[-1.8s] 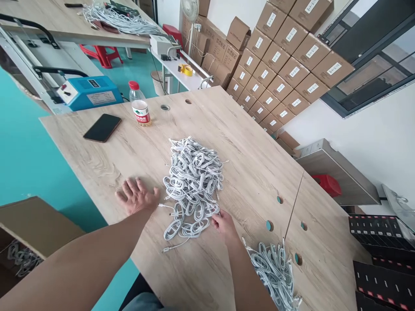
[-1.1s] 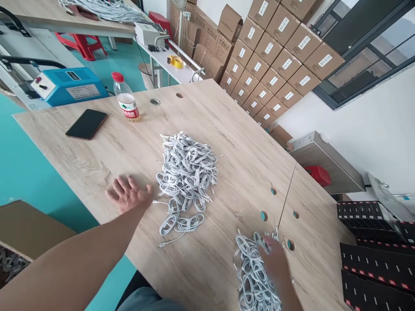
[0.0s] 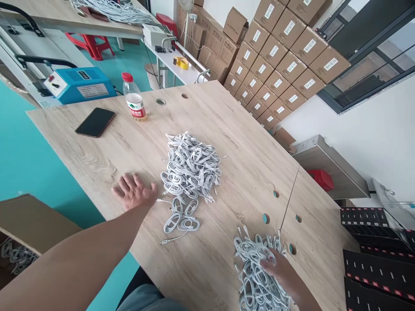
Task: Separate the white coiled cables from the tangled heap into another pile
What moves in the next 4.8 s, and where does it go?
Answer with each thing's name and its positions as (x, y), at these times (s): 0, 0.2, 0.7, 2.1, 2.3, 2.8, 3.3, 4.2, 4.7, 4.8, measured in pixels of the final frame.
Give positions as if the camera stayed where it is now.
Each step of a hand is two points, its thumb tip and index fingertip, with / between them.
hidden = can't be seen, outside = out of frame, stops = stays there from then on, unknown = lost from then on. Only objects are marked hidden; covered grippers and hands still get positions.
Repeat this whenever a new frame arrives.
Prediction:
white coiled cable: (172, 224) (172, 224) (172, 224) (172, 224) (166, 241) hidden hidden hidden hidden hidden
white coiled cable: (177, 206) (177, 206) (177, 206) (171, 206) (172, 219) hidden hidden hidden hidden hidden
white coiled cable: hidden hidden hidden hidden hidden hidden (179, 209) (185, 203) (195, 213) (216, 225)
left hand: (153, 180)/(133, 173) (153, 181)/(133, 172) (151, 182)/(133, 173) (152, 177)/(139, 165) (154, 177)/(140, 165) (162, 194)/(170, 186) (159, 194)/(167, 185) (163, 191)/(172, 181) (162, 185)/(167, 181) (163, 185)/(167, 181)
right hand: (262, 257)/(261, 249) (229, 242)/(229, 224) (199, 226)/(197, 215) (175, 222)/(169, 212) (177, 235)/(173, 226) (187, 209)/(191, 205) (186, 203)/(187, 198) (211, 222)/(214, 204) (200, 224)/(197, 218) (220, 238)/(217, 231)

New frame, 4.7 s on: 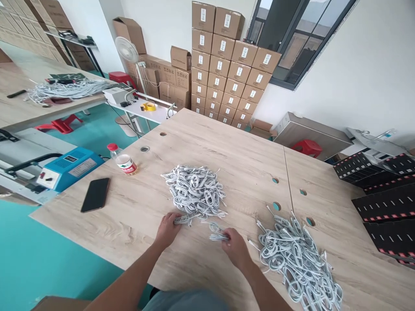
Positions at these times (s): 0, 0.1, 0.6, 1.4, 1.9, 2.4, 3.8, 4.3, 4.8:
white coiled cable: (217, 233) (239, 235) hidden hidden hidden hidden hidden hidden hidden
white coiled cable: (184, 219) (184, 220) (182, 224) (212, 230) (273, 225) hidden hidden hidden hidden
white coiled cable: hidden hidden hidden (227, 203) (227, 203) (228, 192) hidden hidden hidden
left hand: (179, 223)/(181, 217) (179, 223)/(181, 216) (179, 231)/(177, 233) (215, 238)/(212, 235) (163, 210)/(157, 206) (155, 205)/(136, 206) (161, 201)/(143, 201) (157, 199)/(135, 204) (157, 198)/(135, 204)
right hand: (226, 241)/(221, 237) (247, 245)/(242, 240) (212, 214)/(212, 203) (211, 233)/(217, 233) (268, 224)/(268, 221) (228, 200)/(226, 192) (246, 208)/(242, 200) (234, 198)/(233, 197) unknown

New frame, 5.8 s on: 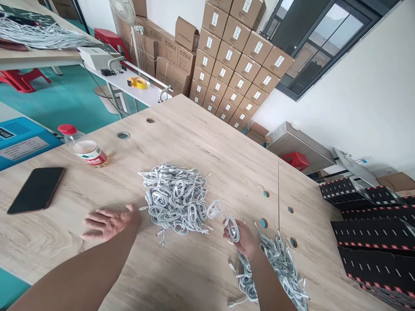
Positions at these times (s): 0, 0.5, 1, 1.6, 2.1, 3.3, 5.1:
white coiled cable: (232, 229) (240, 238) hidden hidden hidden hidden hidden
white coiled cable: hidden (201, 212) (210, 211) (243, 229) hidden hidden hidden
left hand: (128, 203)/(95, 209) (127, 205)/(95, 210) (126, 206)/(94, 211) (126, 206)/(93, 211) (126, 206)/(94, 213) (135, 200)/(111, 197) (133, 199)/(111, 197)
right hand: (226, 220)/(223, 224) (242, 228)/(240, 223) (212, 208)/(208, 202) (245, 228)/(240, 219) (206, 188)/(205, 191) (206, 198)/(203, 185) (200, 182)/(201, 185)

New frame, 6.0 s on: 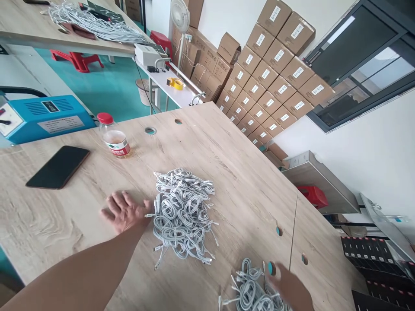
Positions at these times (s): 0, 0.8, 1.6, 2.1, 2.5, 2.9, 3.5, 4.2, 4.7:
white coiled cable: hidden (215, 186) (207, 186) hidden hidden hidden hidden hidden hidden
white coiled cable: hidden hidden (224, 265) (224, 265) (240, 284) hidden hidden hidden hidden
white coiled cable: hidden hidden hidden hidden hidden hidden (203, 253) (199, 275) outside
left hand: (145, 199)/(124, 190) (145, 198)/(124, 190) (144, 202)/(122, 193) (146, 200)/(124, 192) (147, 198)/(125, 190) (147, 199)/(125, 190) (148, 199)/(126, 190) (147, 199)/(126, 190) (134, 215)/(122, 201)
right hand: (266, 272)/(266, 268) (259, 253)/(258, 264) (209, 192)/(212, 184) unknown

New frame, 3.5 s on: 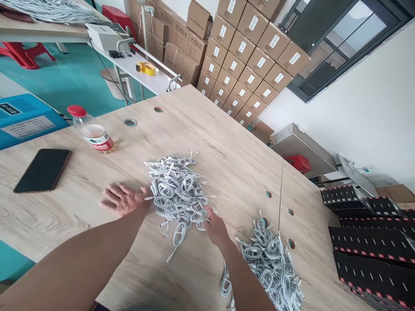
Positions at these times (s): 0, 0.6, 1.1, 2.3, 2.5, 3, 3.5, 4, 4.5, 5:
white coiled cable: (202, 223) (203, 240) (256, 266) hidden hidden hidden hidden hidden hidden hidden
white coiled cable: (180, 233) (180, 233) (180, 233) (202, 240) (215, 250) hidden hidden hidden hidden hidden
white coiled cable: hidden hidden hidden hidden (164, 212) (165, 214) (162, 217) (160, 219) (141, 257) hidden
white coiled cable: hidden hidden hidden hidden hidden hidden hidden (201, 200) (215, 210) hidden
left hand: (142, 188)/(118, 184) (141, 188)/(118, 185) (131, 203)/(116, 194) (157, 244)/(157, 239) (142, 225)/(145, 213) (155, 219)/(161, 208) (151, 222)/(157, 213) (157, 223)/(158, 216) (140, 247)/(130, 262) (204, 270)/(200, 270)
right hand: (206, 222)/(204, 209) (206, 242)/(206, 233) (250, 268)/(250, 259) (208, 251)/(207, 250) (257, 277)/(252, 269) (211, 273)/(213, 267) (198, 225)/(198, 220) (223, 219)/(224, 207) (223, 215)/(223, 221) (234, 232)/(232, 226)

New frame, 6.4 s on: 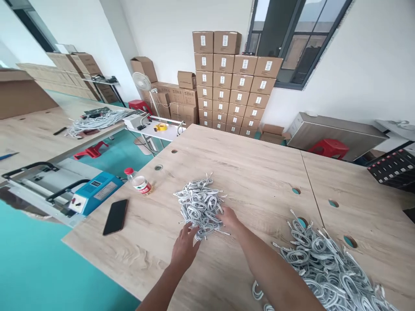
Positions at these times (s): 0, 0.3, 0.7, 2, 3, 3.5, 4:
bunch of white coiled cables: (216, 210) (253, 231) (271, 228) hidden hidden hidden hidden
white coiled cable: hidden hidden (203, 229) (196, 226) (188, 233) hidden hidden
white coiled cable: hidden hidden hidden hidden hidden (205, 231) (221, 235)
left hand: (194, 240)/(198, 229) (197, 235)/(201, 229) (201, 235)/(206, 233) (194, 231)/(191, 231) (186, 239)/(184, 239) (211, 264)/(213, 251) (180, 236)/(178, 221)
right hand: (217, 215)/(218, 215) (253, 226)/(262, 232) (275, 229)/(277, 234) (239, 229)/(237, 223) (233, 217)/(232, 217) (228, 231)/(222, 218) (231, 238)/(230, 238)

